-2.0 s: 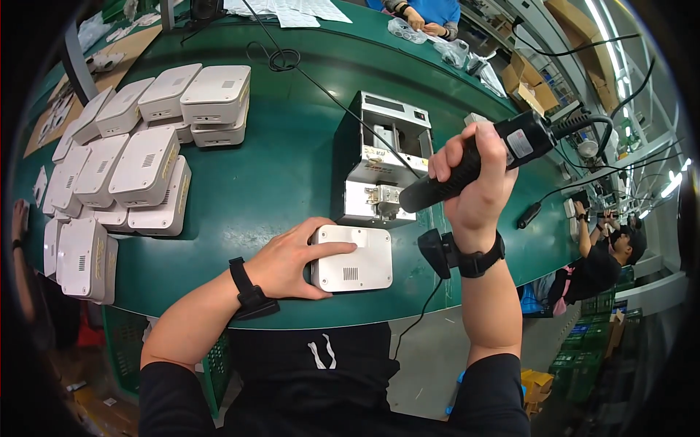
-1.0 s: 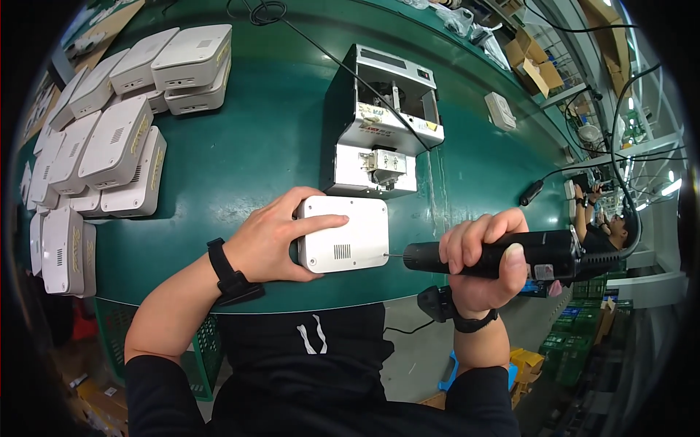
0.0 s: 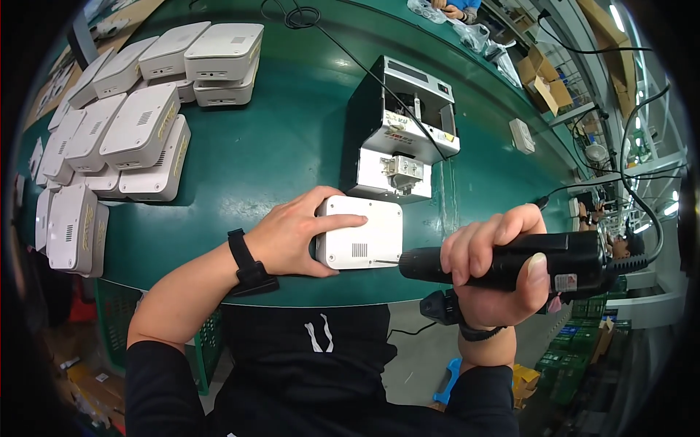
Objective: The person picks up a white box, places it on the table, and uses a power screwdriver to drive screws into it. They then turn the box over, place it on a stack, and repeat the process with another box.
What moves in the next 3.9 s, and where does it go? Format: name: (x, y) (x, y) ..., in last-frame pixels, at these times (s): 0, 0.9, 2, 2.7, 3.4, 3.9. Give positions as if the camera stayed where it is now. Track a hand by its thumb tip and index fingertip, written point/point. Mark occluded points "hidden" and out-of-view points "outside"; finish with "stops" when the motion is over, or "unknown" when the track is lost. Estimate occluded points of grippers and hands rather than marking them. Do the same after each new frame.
black power screwdriver: (512, 263) (518, 157) (437, 283) (492, 248) (501, 252) (494, 232)
white plastic box: (361, 233) (363, 234) (347, 235) (271, 197) (369, 6) (369, 6)
left hand: (331, 267)/(365, 222) (333, 270)/(367, 224) (340, 267)/(366, 220) (223, 209)/(258, 230) (313, 116)/(298, 101) (98, 247)/(62, 213)
right hand: (547, 261)/(503, 233) (545, 129)/(516, 122) (432, 307)/(420, 243) (488, 236)/(502, 217) (502, 247)/(502, 233) (487, 216)/(490, 201)

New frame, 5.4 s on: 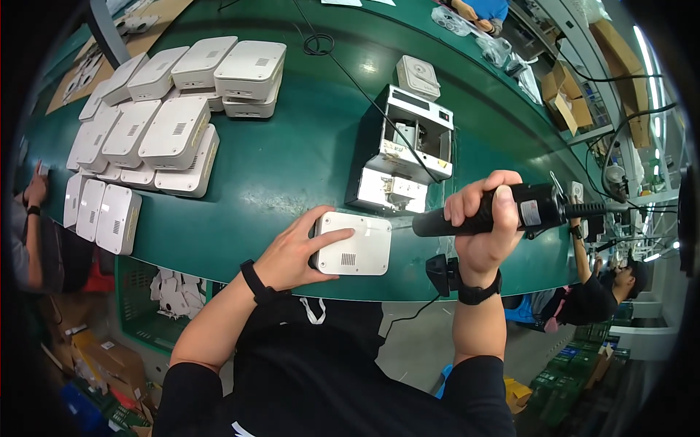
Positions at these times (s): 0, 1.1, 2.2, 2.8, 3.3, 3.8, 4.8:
black power screwdriver: (492, 213) (496, 189) (477, 228) (470, 221) (470, 222) (485, 186) (465, 199)
white plastic box: (353, 244) (354, 244) (353, 245) (353, 246) (360, 244) (366, 243) (367, 241)
right hand: (502, 189)/(489, 183) (509, 163)/(495, 156) (489, 214)/(480, 201) (473, 208)/(470, 197) (468, 209)/(464, 199) (499, 161)/(489, 155) (470, 178)/(460, 173)

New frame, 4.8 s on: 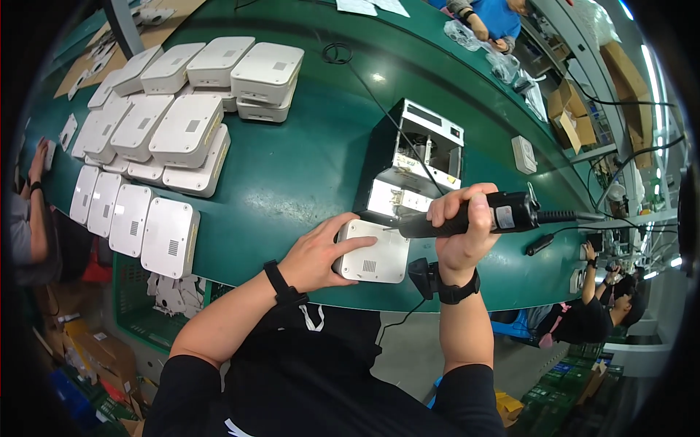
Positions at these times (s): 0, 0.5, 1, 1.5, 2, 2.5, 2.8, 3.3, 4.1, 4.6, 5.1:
black power screwdriver: (472, 216) (489, 204) (459, 220) (452, 229) (503, 293) (503, 320) (510, 332) (505, 344) (495, 361) (499, 358) (501, 299)
white plastic box: (373, 251) (380, 252) (387, 253) stops
right hand: (479, 196)/(469, 191) (502, 182)/(489, 176) (463, 201)/(454, 189) (450, 213)/(441, 204) (528, 287)/(515, 267) (533, 323)/(518, 303) (543, 337)/(529, 317) (536, 366)/(526, 335) (504, 404)/(516, 365) (521, 398)/(528, 359) (517, 299)/(507, 279)

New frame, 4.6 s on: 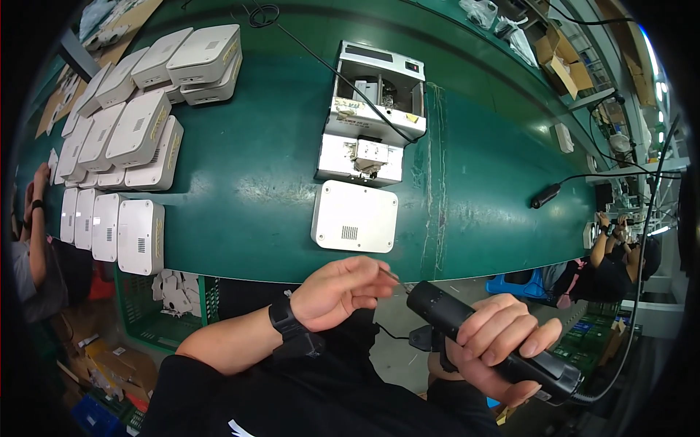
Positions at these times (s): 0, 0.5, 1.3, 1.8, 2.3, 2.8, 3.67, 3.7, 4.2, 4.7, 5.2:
black power screwdriver: (494, 343) (493, 261) (488, 230) (457, 151) (470, 155) (472, 157) (440, 252) (442, 252) (435, 238) (443, 175) (372, 252)
white plastic box: (354, 217) (356, 217) (347, 220) (336, 217) stops
left hand: (371, 268)/(386, 267) (330, 252)/(346, 205) (330, 252)/(342, 210) (323, 250)/(334, 197) (323, 249)/(338, 195) (329, 253)/(342, 195) (333, 245)/(347, 196) stops
right hand: (523, 399)/(534, 343) (514, 260)/(500, 234) (509, 220)/(495, 201) (467, 112)/(451, 107) (484, 121)/(465, 104) (493, 124)/(470, 115) (459, 251)/(445, 218) (458, 252)/(444, 219) (458, 232)/(442, 205) (464, 138)/(441, 129) (376, 263)/(384, 205)

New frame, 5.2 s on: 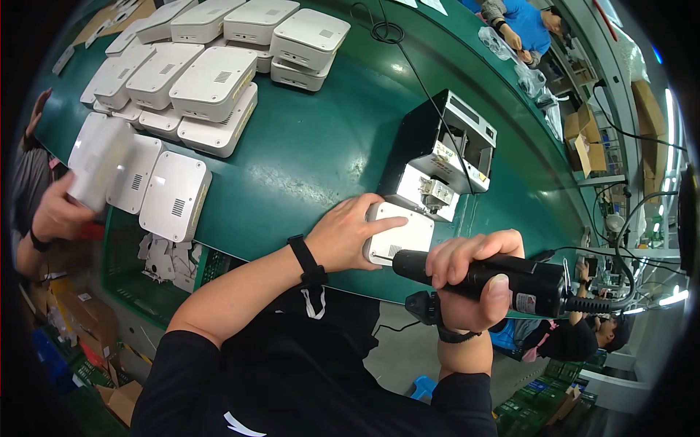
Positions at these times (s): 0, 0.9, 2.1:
white plastic box: (398, 235) (398, 235) (434, 62)
left hand: (377, 261)/(406, 221) (379, 265)/(404, 223) (216, 236)/(195, 205)
right hand: (502, 286)/(487, 247) (464, 275)/(459, 247) (504, 267)/(500, 264)

